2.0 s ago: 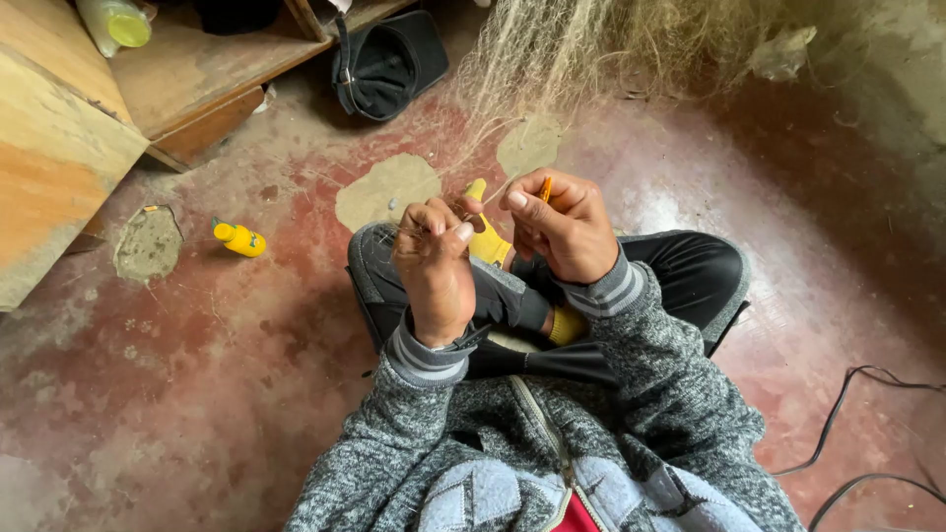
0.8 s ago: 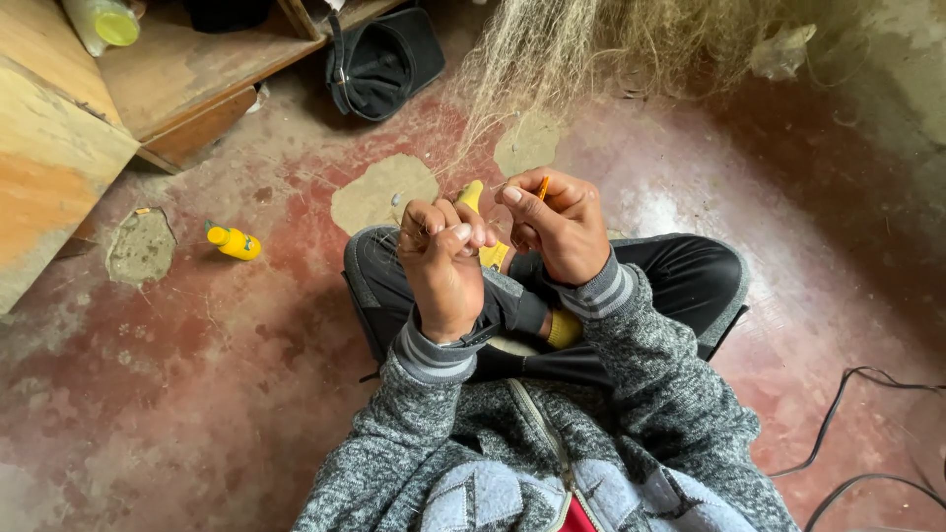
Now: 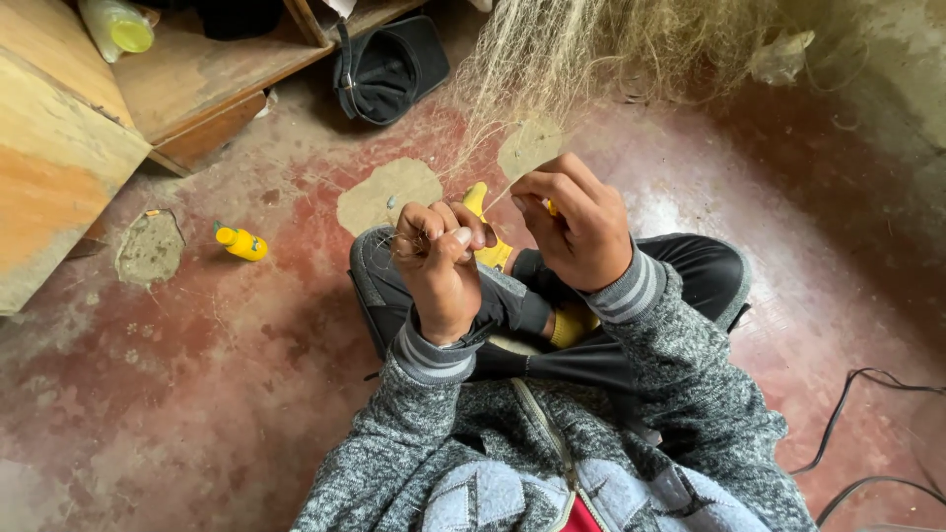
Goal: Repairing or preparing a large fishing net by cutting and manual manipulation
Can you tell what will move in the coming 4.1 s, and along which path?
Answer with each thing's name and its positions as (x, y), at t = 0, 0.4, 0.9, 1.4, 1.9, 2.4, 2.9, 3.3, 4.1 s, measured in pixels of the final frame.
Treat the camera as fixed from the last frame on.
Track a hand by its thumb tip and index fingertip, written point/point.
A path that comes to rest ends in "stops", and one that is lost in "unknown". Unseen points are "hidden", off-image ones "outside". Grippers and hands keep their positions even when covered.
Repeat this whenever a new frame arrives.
orange netting needle: (550, 207) (564, 219) (555, 190) (571, 177) (584, 163) (592, 149) (580, 123) (632, 186) (619, 156)
pale fishing net: (584, 52) (585, 53) (580, 53) (587, 51) (588, 50) (609, 49) (617, 43) (615, 48) (593, 56)
left hand: (466, 233)/(439, 252) (461, 227)/(432, 250) (464, 230)/(436, 252) (468, 222)/(439, 246) (478, 211)/(448, 234) (483, 209)/(463, 218) (496, 201)/(476, 211) (514, 200)/(502, 193) (485, 192)/(483, 192)
right hand: (518, 190)/(512, 185) (527, 188)/(520, 174) (548, 168)/(535, 174) (556, 155)/(544, 156) (570, 140)/(561, 143) (580, 125)/(578, 129) (572, 107)/(568, 107) (600, 167)/(599, 170) (602, 156)/(560, 119)

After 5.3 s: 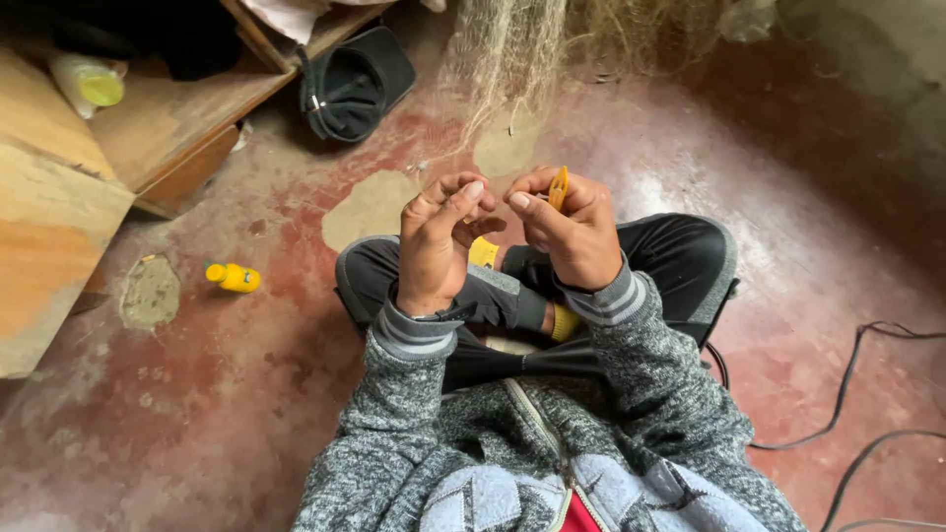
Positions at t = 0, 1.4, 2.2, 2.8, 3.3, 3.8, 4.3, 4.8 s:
orange netting needle: (557, 191) (558, 203) (594, 200) (469, 189) (473, 197) (475, 201) (458, 207) (488, 209)
pale fishing net: (547, 41) (460, 22) (512, 31) (504, 30) (493, 32) (501, 46) (509, 45) (502, 36)
left hand: (476, 190)/(483, 180) (410, 203)/(416, 202) (436, 213)/(437, 211) (450, 217)/(454, 200) (426, 196)/(429, 190) (441, 204)/(443, 201) (457, 204)/(460, 201) (456, 198)/(456, 199)
right hand: (515, 197)/(516, 194) (562, 195)/(522, 183) (584, 198)/(547, 197) (480, 187)/(399, 176) (468, 185)/(451, 185) (469, 199)/(464, 192) (466, 197)/(457, 194) (505, 196)/(484, 200)

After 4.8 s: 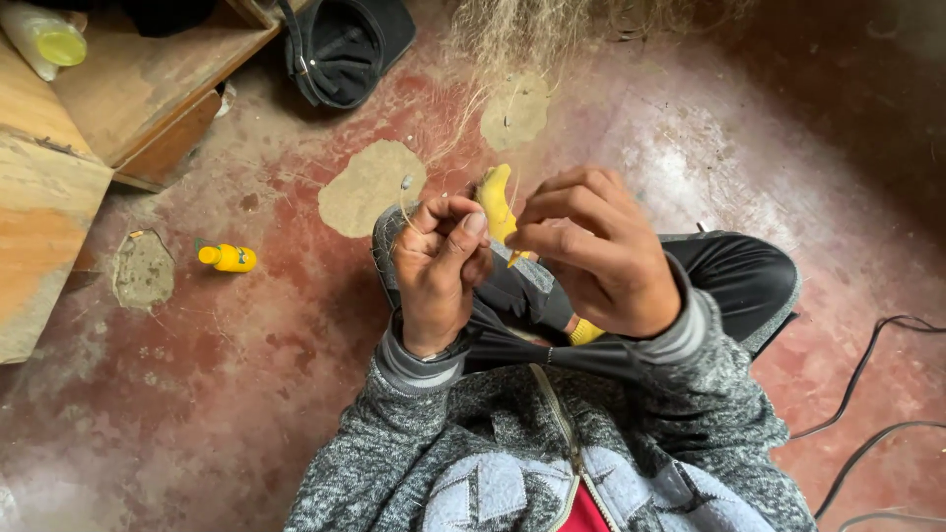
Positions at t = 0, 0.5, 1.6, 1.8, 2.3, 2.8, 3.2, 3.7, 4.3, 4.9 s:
orange netting needle: (519, 254) (633, 189) (555, 274) (546, 293) (561, 300) (627, 321) (595, 447) (608, 455) (624, 464) (624, 464)
pale fishing net: (540, 30) (542, 36) (520, 46) (526, 44) (569, 40) (575, 41) (545, 12) outside outside outside
left hand: (475, 217)/(474, 216) (460, 222)/(468, 220) (441, 246)/(422, 214) (471, 243)/(472, 207) (506, 235)/(510, 231) (447, 229)/(458, 228) (432, 258)/(442, 257) (437, 259)/(464, 246) (470, 228)/(502, 221) (463, 224)/(502, 225)
right hand: (540, 242)/(513, 241) (628, 199)/(600, 186) (497, 250)/(484, 236) (486, 274)/(479, 269) (509, 286)/(489, 290) (579, 313)/(537, 295) (531, 450)/(502, 420) (537, 416)/(551, 410) (851, 240)/(900, 221) (847, 272)/(870, 263)

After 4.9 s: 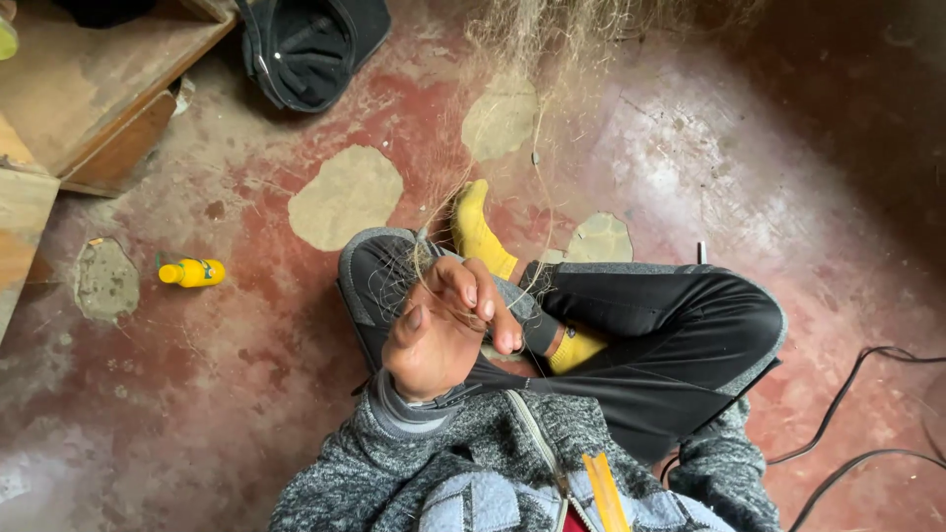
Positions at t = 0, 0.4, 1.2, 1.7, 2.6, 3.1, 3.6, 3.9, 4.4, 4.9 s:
black-handled scissors: (702, 254) (849, 283) (529, 365) (529, 371) (534, 377) (532, 382) (528, 371) (530, 374) (527, 378) (530, 385)
pale fishing net: (562, 30) (559, 33) (557, 54) (557, 54) (550, 47) (554, 48) (559, 63) (563, 66) (564, 70) (567, 75)
left hand: (420, 313)/(466, 304) (427, 321)/(462, 312) (427, 343)/(465, 324) (425, 347)/(463, 327) (406, 336)/(456, 322) (409, 352)/(460, 333) (414, 369)/(466, 348) (416, 376)/(469, 353) (413, 385)/(467, 358) (412, 386)/(465, 363)
right hand: (835, 293)/(859, 285) (830, 296)/(849, 288) (552, 387)/(558, 342) (554, 387)/(556, 348) (552, 426)/(525, 386) (525, 417)/(524, 365) (534, 389)/(539, 347) (533, 389)/(541, 351) (534, 393)/(539, 354) (535, 399)/(540, 359)

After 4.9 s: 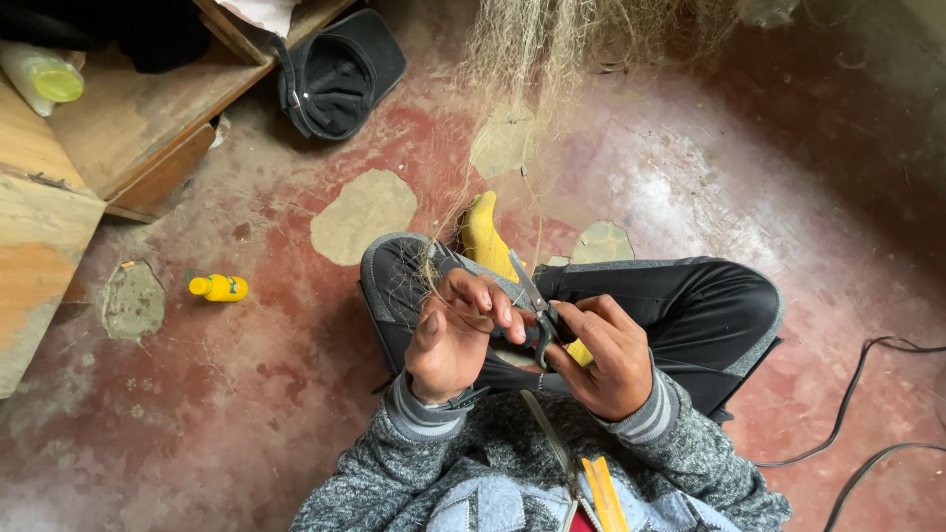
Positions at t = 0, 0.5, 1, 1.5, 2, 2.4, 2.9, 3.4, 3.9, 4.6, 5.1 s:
black-handled scissors: (541, 313) (541, 317) (534, 334) (534, 361) (537, 349) (540, 354) (533, 343) stops
pale fishing net: (559, 43) (564, 44) (576, 43) (578, 43) (574, 42) (572, 41) (564, 41) (561, 41) (572, 42) stops
left hand: (436, 320)/(481, 307) (437, 329)/(485, 314) (451, 332)/(491, 317) (443, 330)/(486, 322) (442, 327)/(484, 320) (440, 329)/(482, 321) (442, 329)/(484, 321) (441, 329)/(483, 321) (435, 330)/(481, 319) (427, 325)/(478, 313) (425, 321)/(479, 313)
right hand: (546, 339)/(548, 302) (548, 349)/(551, 312) (536, 373)/(544, 337) (544, 405)/(536, 361) (557, 411)/(527, 382) (564, 421)/(532, 392) (553, 408)/(523, 382) (553, 409)/(523, 384) (569, 407)/(528, 386) stops

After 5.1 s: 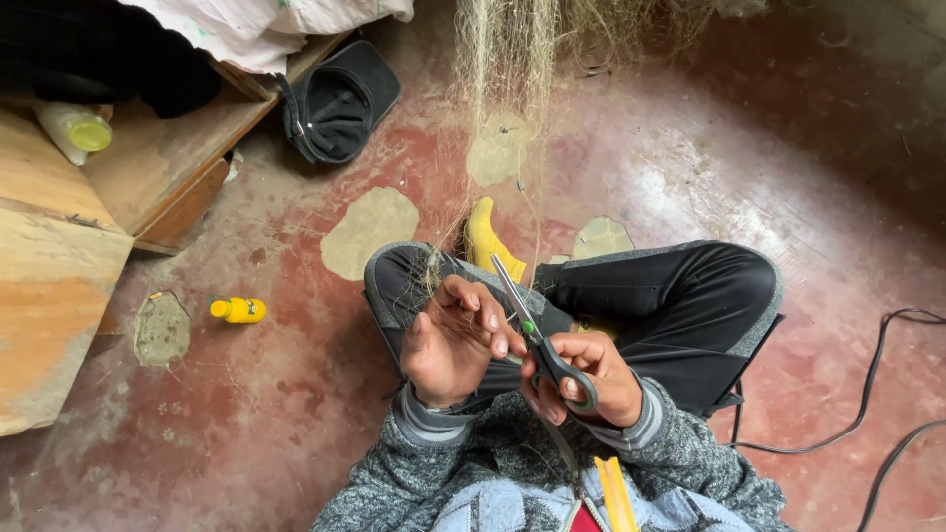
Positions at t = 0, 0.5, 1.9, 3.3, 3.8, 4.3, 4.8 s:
black-handled scissors: (534, 334) (537, 333) (697, 228) stops
pale fishing net: (535, 47) (539, 44) (598, 10) outside outside outside outside
left hand: (418, 318)/(470, 309) (412, 311)/(463, 303) (438, 263)/(479, 205) (464, 168)/(485, 162) (475, 213)/(495, 212) (427, 182)/(439, 181) (400, 150)/(418, 147)
right hand: (561, 390)/(524, 375) (559, 391)/(529, 377) (737, 279)/(756, 270) (867, 205)/(846, 163) (774, 157)/(707, 113) (795, 154)/(767, 168) (851, 146)/(817, 140)

